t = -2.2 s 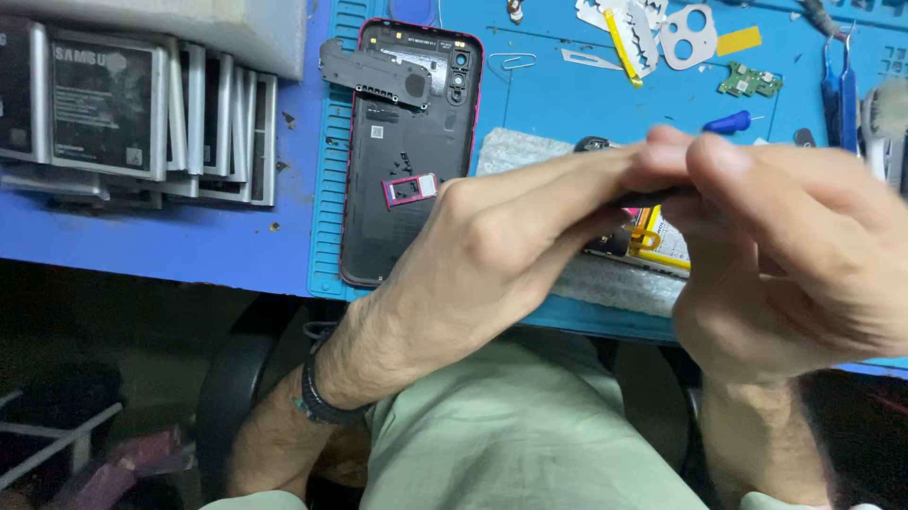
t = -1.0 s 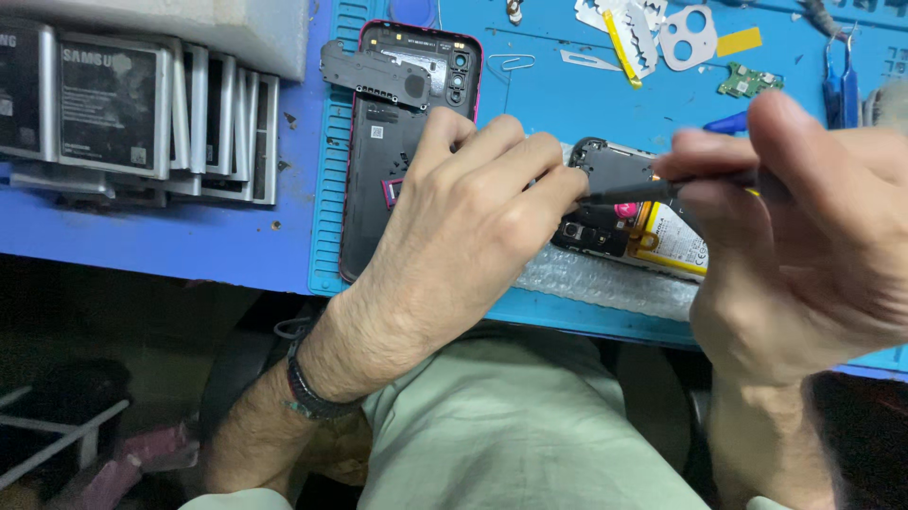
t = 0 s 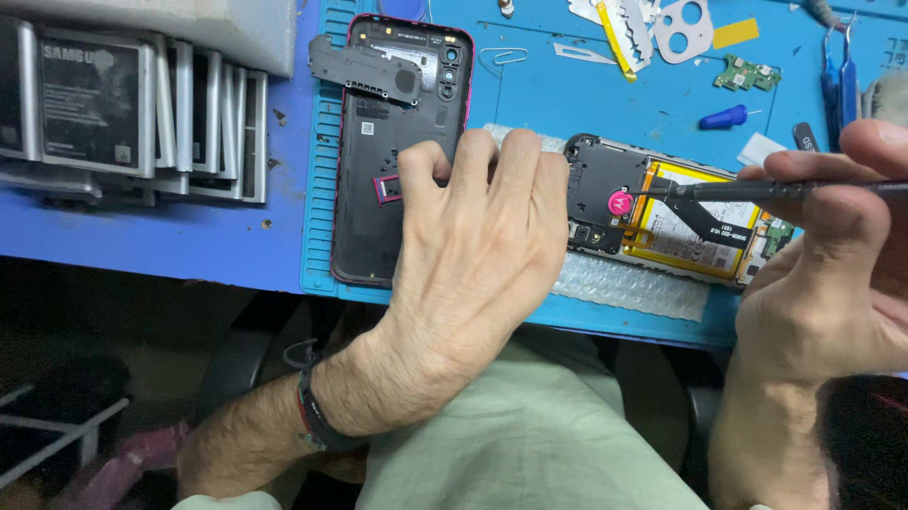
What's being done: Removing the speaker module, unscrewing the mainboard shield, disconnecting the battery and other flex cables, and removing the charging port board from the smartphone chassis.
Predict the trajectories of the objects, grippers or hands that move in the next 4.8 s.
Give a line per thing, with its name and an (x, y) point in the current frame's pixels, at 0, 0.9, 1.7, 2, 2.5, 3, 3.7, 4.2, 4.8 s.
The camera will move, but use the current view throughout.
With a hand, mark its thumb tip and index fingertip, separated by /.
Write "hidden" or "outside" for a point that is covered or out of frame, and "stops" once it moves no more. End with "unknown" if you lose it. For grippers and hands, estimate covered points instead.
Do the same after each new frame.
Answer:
dark precision screwdriver: (773, 190) (716, 260) (682, 272) (679, 260) (688, 230) (689, 228) (700, 230) (770, 250) (742, 228)
left hand: (512, 167)/(534, 186) (425, 183)/(409, 152) (627, 262)/(638, 248) (572, 256)/(592, 191) (562, 207)/(563, 190) (557, 181)/(563, 218) (549, 194)/(557, 225) (597, 196)/(602, 223) (389, 154)/(371, 160)
right hand: (854, 183)/(845, 152) (752, 268)/(822, 246) (724, 305)/(737, 267) (753, 254)/(774, 235) (703, 259)/(756, 210) (766, 244)/(782, 191) (756, 255)/(813, 203) (862, 249)/(832, 227) (827, 216)/(837, 189)

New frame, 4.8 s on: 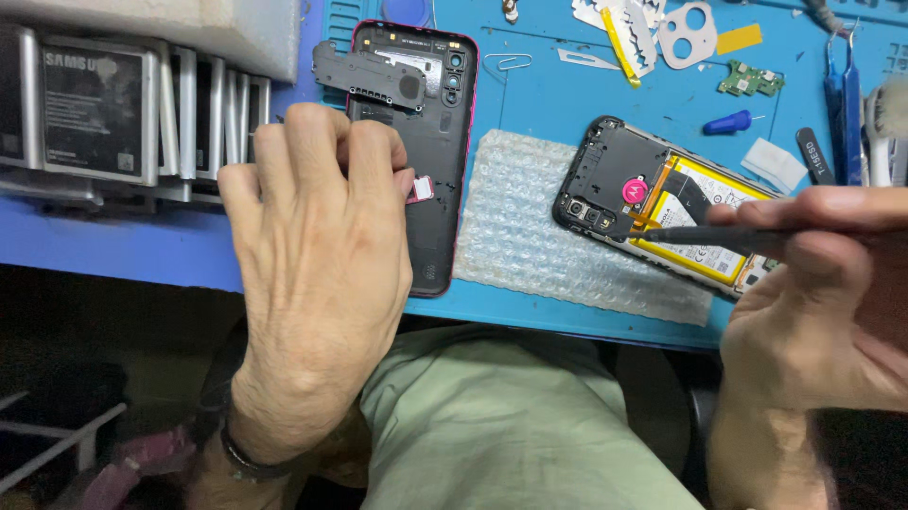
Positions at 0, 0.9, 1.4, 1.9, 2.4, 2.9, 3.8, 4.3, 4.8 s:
opened smartphone chassis: (681, 207) (681, 207) (658, 208) (662, 178) (669, 211) (676, 224) (686, 215) stops
dark precision screwdriver: (752, 237) (685, 207) (652, 227) (635, 221) (672, 187) (681, 208) (790, 205) (802, 221) outside
left hand: (398, 162)/(380, 169) (510, 187)/(533, 162) (654, 245)/(603, 197) (638, 252)/(649, 186) (560, 206)/(556, 188) (559, 194)/(563, 208) (551, 168)/(541, 223) (464, 167)/(487, 185) (379, 200)/(375, 161)
right hand: (838, 226)/(848, 198) (720, 187)/(772, 161) (677, 221)/(691, 185) (669, 211)/(699, 186) (708, 209)/(716, 129) (700, 198)/(742, 167) outside/(901, 141) outside (900, 211)/(885, 201)

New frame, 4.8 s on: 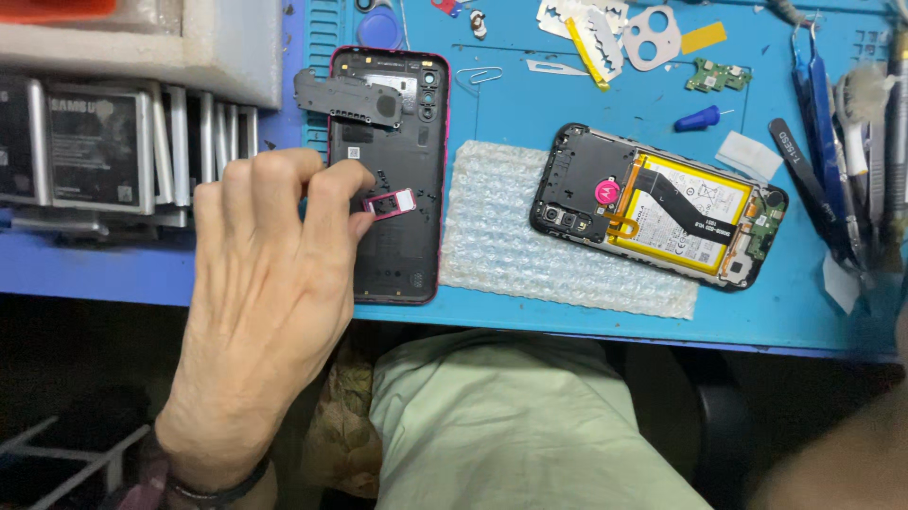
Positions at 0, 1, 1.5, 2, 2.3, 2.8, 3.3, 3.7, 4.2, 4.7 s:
opened smartphone chassis: (658, 207) (650, 223) (636, 223) (616, 225) (611, 223) (599, 222) (602, 225) (608, 223) stops
silver metal pry tool: hidden (877, 162) (846, 192) (868, 320) (742, 282) (719, 333) (716, 388) (638, 390) (706, 385) (717, 380)
left hand: (360, 212)/(353, 176) (571, 275)/(595, 183) (530, 278)/(561, 150) (541, 291)/(545, 165) (542, 284)/(539, 161) (540, 278)/(528, 170) (533, 229)/(531, 172) (523, 249)/(531, 175) (532, 178)/(541, 158) (523, 249)/(533, 178)
right hand: (890, 190)/(875, 181) (847, 214)/(886, 197) (850, 226)/(873, 221) outside/(845, 290) (663, 272)/(723, 267) (635, 295)/(650, 309) (635, 301)/(613, 305) (614, 334)/(604, 297) (632, 324)/(637, 329) (631, 309)/(633, 332)

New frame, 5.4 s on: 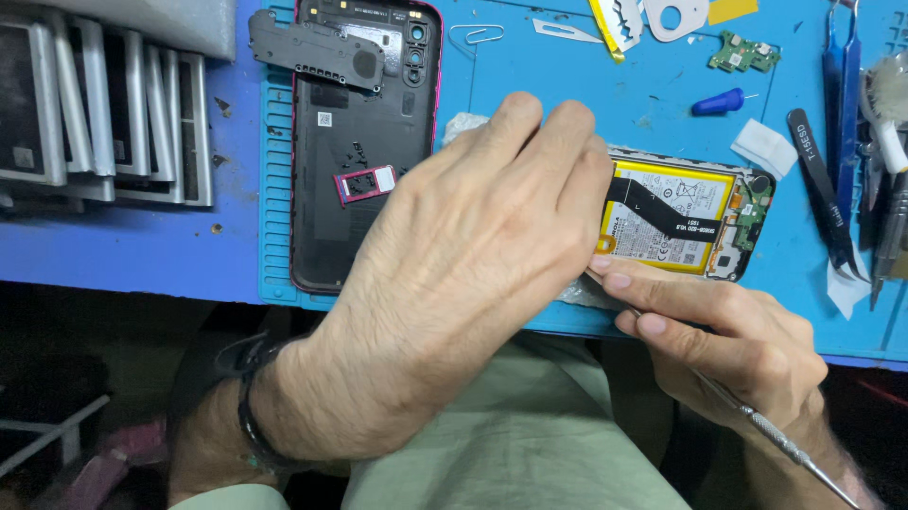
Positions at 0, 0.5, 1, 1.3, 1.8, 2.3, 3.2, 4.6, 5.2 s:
silver metal pry tool: (726, 397) (785, 269) (769, 269) (770, 260) (766, 267) (769, 261) (794, 264) (799, 269) (794, 306)
black plastic mainboard shield: (563, 235) (563, 235) (563, 235) (561, 245) (562, 249) (564, 222) (569, 172) (367, 71) (367, 72)
left hand: (542, 179)/(562, 188) (518, 255)/(548, 178) (522, 266)/(547, 176) (534, 276)/(533, 179) (531, 276)/(576, 144) (545, 167)/(556, 197) (514, 198)/(584, 171) (321, 45)/(338, 88) (536, 290)/(545, 147)
right hand: (632, 316)/(635, 334) (685, 216)/(709, 245) (662, 229)/(728, 243) (656, 221)/(669, 216) (649, 234)/(688, 237) (661, 229)/(680, 229) (693, 216)/(722, 243) (738, 240)/(789, 247) (721, 251)/(746, 295)

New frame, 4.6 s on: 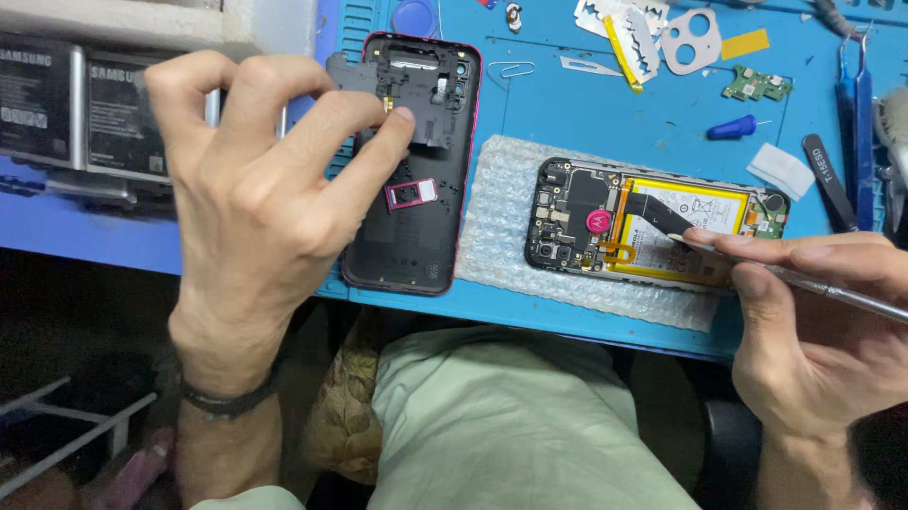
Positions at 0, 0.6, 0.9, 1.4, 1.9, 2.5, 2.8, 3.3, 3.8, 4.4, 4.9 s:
silver metal pry tool: (809, 282) (805, 317) (650, 395) (634, 407) (627, 408) (750, 476) (738, 331) (693, 315) (766, 320) stops
pink fingerprint sensor with flex cable: (599, 221) (599, 221) (599, 221) (599, 221) (599, 221) (599, 221) (599, 221) (599, 221) (608, 240) (607, 230) (501, 193)
left hand: (387, 83)/(398, 115) (557, 295)/(566, 165) (560, 295)/(592, 163) (557, 292)/(594, 167) (556, 292)/(590, 169) (558, 274)/(608, 170) (578, 207)/(580, 222) (593, 185)/(587, 221) (562, 193)/(566, 214) (600, 200)/(600, 207) (416, 72)/(397, 124)
right hand: (750, 254)/(798, 261) (734, 264)/(759, 306) (627, 376)/(621, 349) (622, 359)/(602, 342) (620, 352)/(597, 334) (703, 387)/(692, 367) (710, 257)/(693, 244) (654, 256)/(648, 237) (725, 232)/(728, 226) (710, 247)/(706, 235) (719, 240)/(722, 232)

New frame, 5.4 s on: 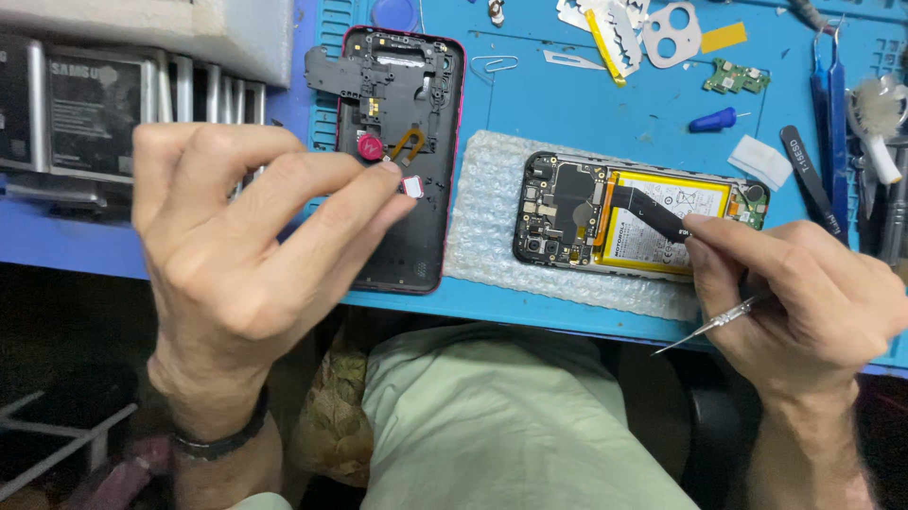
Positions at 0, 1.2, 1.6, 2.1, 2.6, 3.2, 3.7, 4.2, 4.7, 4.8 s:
opened smartphone chassis: (638, 218) (611, 222) (624, 202) (619, 223) (641, 218) (671, 208) (661, 208) (639, 208) (611, 202) (606, 199)
silver metal pry tool: (745, 307) (636, 275) (569, 255) (786, 309) (760, 302) (734, 334) (731, 327) (718, 316) (654, 258) (650, 244)
left hand: (410, 170)/(389, 173) (529, 275)/(557, 86) (532, 266)/(567, 72) (553, 297)/(574, 80) (616, 243)/(601, 188) (631, 116)/(734, 71) (624, 124)/(709, 87) (570, 279)/(572, 142) (560, 271)/(552, 137) (561, 274)/(547, 140)
right hand: (700, 226)/(701, 220) (591, 244)/(631, 213) (616, 231)/(605, 215) (529, 259)/(592, 298) (704, 271)/(709, 252) (703, 288)/(697, 268) (694, 285)/(688, 262) (675, 273)/(675, 253) (618, 195)/(616, 185) (618, 192)/(621, 192)

